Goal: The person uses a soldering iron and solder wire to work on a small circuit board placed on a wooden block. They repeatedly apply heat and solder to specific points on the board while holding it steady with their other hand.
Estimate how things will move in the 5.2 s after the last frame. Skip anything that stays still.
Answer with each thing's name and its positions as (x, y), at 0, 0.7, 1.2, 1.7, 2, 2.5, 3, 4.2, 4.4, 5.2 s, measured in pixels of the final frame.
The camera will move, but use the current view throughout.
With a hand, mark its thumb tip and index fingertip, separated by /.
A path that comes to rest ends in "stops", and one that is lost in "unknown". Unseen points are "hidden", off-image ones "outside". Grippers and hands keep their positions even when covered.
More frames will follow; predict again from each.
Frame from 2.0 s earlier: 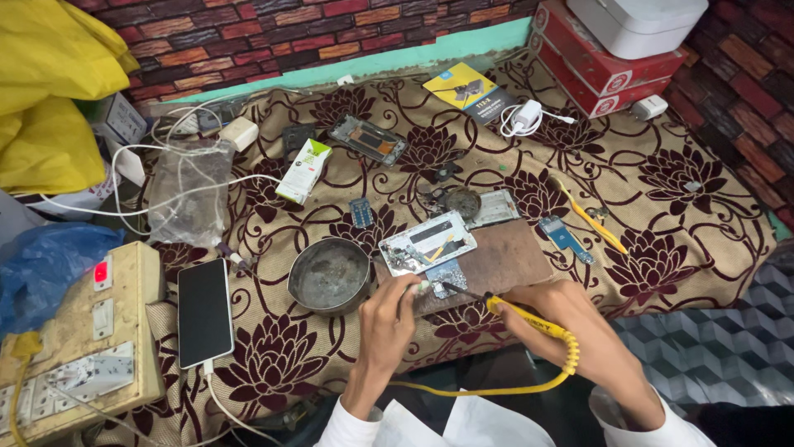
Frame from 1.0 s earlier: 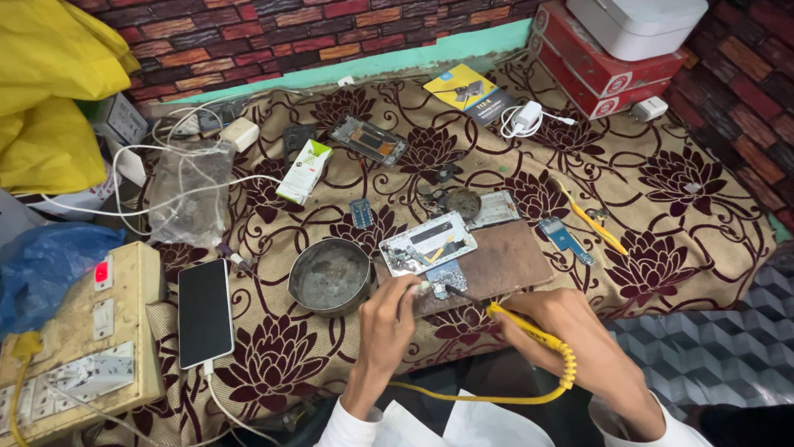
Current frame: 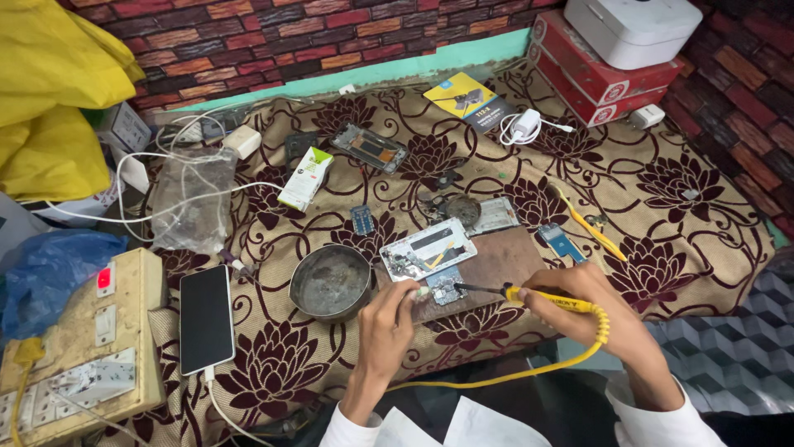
small solder wire spool: (419, 293) (419, 293) (415, 293) (411, 292) (411, 292) (411, 292) (410, 292) (410, 292) (410, 292) (397, 290)
left hand: (412, 292)/(415, 282) (410, 293)/(413, 282) (408, 290)/(412, 280) (404, 288)/(407, 279) (404, 289)/(407, 280) (404, 289)/(406, 281) (402, 290)/(406, 281) (401, 289)/(405, 279) (402, 289)/(404, 279) (409, 289)/(400, 269)
right hand: (528, 299)/(522, 294) (532, 280)/(534, 296) (527, 294)/(527, 285) (524, 292)/(524, 303) (527, 282)/(526, 299) (526, 289)/(524, 296) (525, 285)/(524, 295) (531, 277)/(533, 292) stops

